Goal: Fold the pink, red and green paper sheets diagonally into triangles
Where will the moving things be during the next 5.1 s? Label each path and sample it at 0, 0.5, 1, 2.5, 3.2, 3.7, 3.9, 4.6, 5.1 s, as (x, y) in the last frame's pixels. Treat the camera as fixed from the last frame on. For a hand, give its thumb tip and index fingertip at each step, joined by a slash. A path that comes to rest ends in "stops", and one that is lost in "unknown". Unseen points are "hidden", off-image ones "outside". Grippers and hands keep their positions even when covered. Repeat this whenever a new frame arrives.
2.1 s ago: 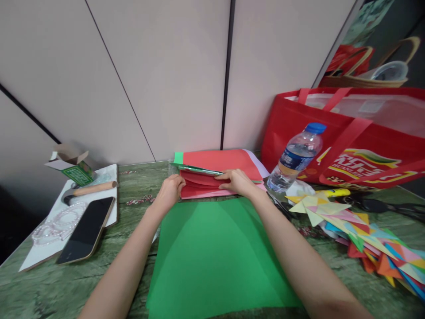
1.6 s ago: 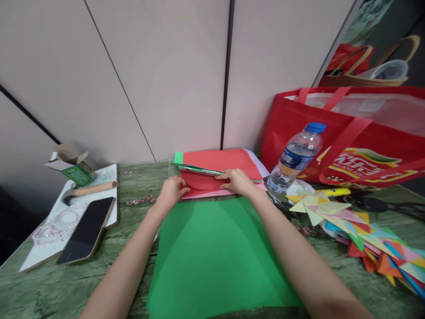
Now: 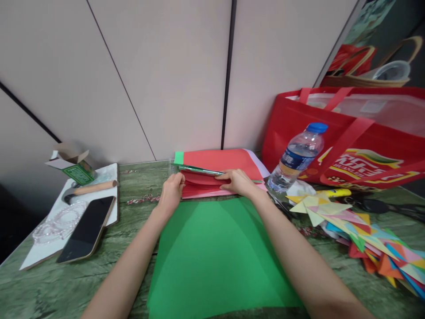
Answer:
left hand: (180, 185)/(184, 185) (186, 182)/(188, 183) (185, 187)/(189, 174) (165, 217)/(173, 207) (181, 221)/(179, 213) (193, 215)/(186, 216) (191, 219)/(194, 212) (181, 194)/(182, 190) (181, 190)/(182, 190)

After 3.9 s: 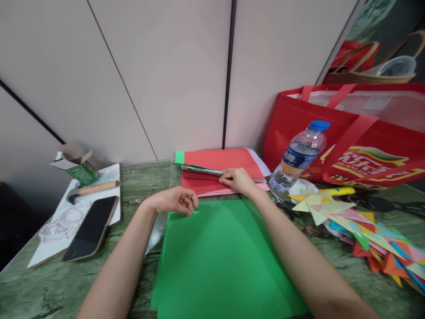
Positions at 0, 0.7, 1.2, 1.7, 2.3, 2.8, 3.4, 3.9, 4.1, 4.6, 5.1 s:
left hand: (193, 218)/(196, 211) (183, 193)/(184, 189) (182, 189)/(183, 190) (182, 189)/(185, 188) (181, 191)/(181, 187) (179, 189)/(184, 182) (181, 188)/(185, 183) (182, 191)/(186, 186) (186, 190)/(187, 195) stops

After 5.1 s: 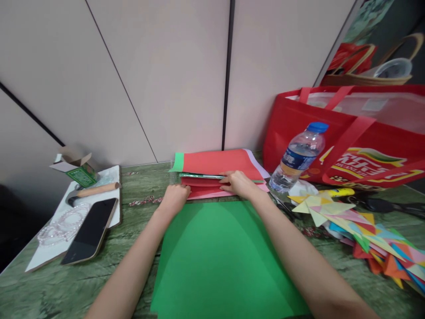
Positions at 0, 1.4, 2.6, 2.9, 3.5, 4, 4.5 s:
red paper sheet: (206, 190) (213, 185) (220, 235) (222, 253) stops
left hand: (189, 192)/(187, 195) (195, 186)/(199, 180) unknown
right hand: (222, 187)/(220, 187) (230, 178)/(215, 177) (231, 179)/(215, 180) (231, 179)/(216, 180) (221, 186)/(218, 183) (221, 185)/(219, 186) (221, 188)/(219, 187)

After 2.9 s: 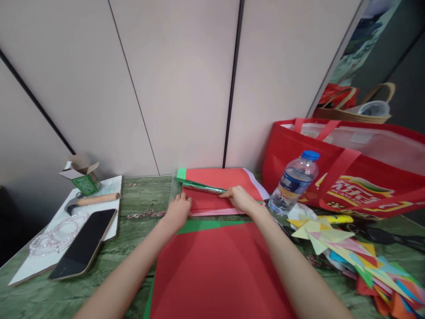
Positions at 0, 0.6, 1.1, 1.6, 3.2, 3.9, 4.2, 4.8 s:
left hand: (189, 212)/(191, 206) (192, 194)/(190, 194) (181, 197)/(182, 200) (185, 194)/(184, 187) (194, 204)/(193, 213) (192, 207)/(192, 214) (199, 213)/(199, 208) (196, 209)/(195, 215)
right hand: (233, 196)/(218, 196) (222, 203)/(220, 200) stops

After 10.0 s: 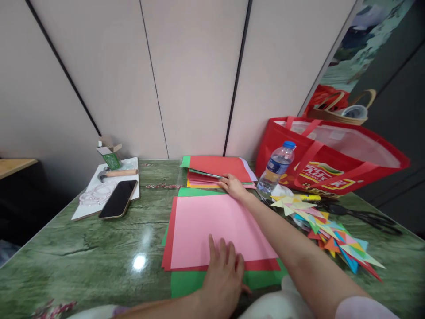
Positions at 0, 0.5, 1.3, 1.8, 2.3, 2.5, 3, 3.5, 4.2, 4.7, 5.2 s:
green paper sheet: (189, 283) (189, 283) (189, 283) (189, 283) (217, 286) (212, 266) (204, 133) (208, 153) (183, 176) (197, 186) hidden
red paper sheet: (256, 265) (256, 265) (256, 265) (256, 265) (221, 269) (213, 254) (135, 186) (178, 171) (157, 194) (212, 191) hidden
pink paper sheet: (218, 229) (217, 229) (222, 226) (222, 226) (218, 225) (213, 210) (215, 168) (214, 189) (218, 199) (215, 205) (217, 198)
left hand: (253, 286)/(240, 255) (240, 284)/(231, 246) (161, 199)/(162, 200) (167, 204)/(167, 207) (193, 220)/(188, 209) (182, 210)/(180, 200) (172, 197)/(167, 195) (176, 195)/(171, 191) (181, 204)/(176, 197) (182, 203)/(179, 197) (185, 204)/(182, 197)
right hand: (220, 184)/(219, 182) (225, 181)/(221, 177) (242, 185)/(238, 188) (261, 215)/(266, 227) (256, 218)/(261, 226) (247, 216)/(250, 216) (261, 187)/(260, 182) (254, 199)/(253, 196) (251, 210)/(250, 206) (246, 213)/(245, 209) (246, 210)/(244, 204)

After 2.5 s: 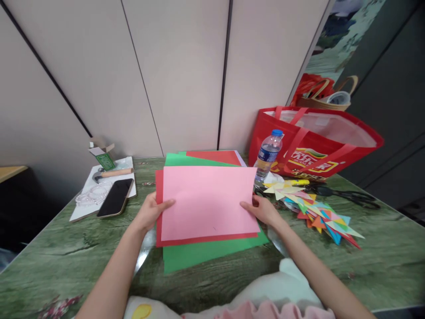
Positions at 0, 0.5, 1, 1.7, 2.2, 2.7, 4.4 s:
green paper sheet: (209, 252) (194, 126) (199, 145) (177, 170) (191, 178) hidden hidden
red paper sheet: (209, 238) (126, 179) (169, 164) (149, 187) (203, 181) hidden hidden
pink paper sheet: (209, 201) (207, 160) (208, 180) (211, 189) (209, 195) (211, 188) (216, 217)
left hand: (177, 202)/(175, 193) (167, 190)/(162, 189) (171, 188)/(166, 185) (176, 196)/(171, 191) (177, 195)/(174, 190) (180, 196)/(177, 190) (170, 198)/(165, 191)
right hand: (241, 204)/(244, 204) (250, 175)/(250, 170) (245, 186)/(245, 184) (243, 197)/(242, 194) (239, 200)/(238, 197) (239, 197)/(238, 193) (178, 313)/(169, 298)

